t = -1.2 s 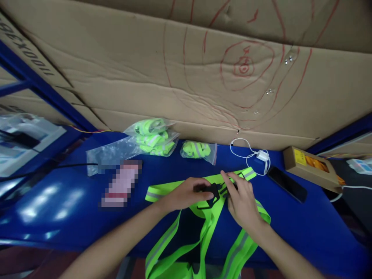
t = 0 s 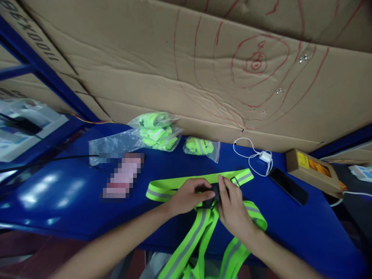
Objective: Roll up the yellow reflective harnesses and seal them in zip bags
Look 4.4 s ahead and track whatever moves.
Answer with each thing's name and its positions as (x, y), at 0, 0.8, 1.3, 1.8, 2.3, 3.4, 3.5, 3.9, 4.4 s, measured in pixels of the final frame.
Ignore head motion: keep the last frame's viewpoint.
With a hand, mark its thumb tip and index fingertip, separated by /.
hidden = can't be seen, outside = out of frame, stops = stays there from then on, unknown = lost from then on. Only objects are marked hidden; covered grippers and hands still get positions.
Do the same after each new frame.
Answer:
yellow reflective harness with black buckle: (206, 221) (199, 211) (213, 209) (212, 207) (209, 208) (204, 213) (202, 212) (204, 216) (207, 214)
left hand: (217, 195)/(212, 195) (212, 165)/(215, 159) (210, 174)/(209, 168) (212, 184)/(209, 174) (210, 172)/(211, 170) (218, 192)/(218, 181) (218, 192)/(218, 182) (219, 198)/(220, 192) (215, 198)/(215, 188)
right hand: (222, 199)/(217, 179) (222, 173)/(217, 165) (209, 177)/(204, 170) (209, 176)/(208, 171) unknown

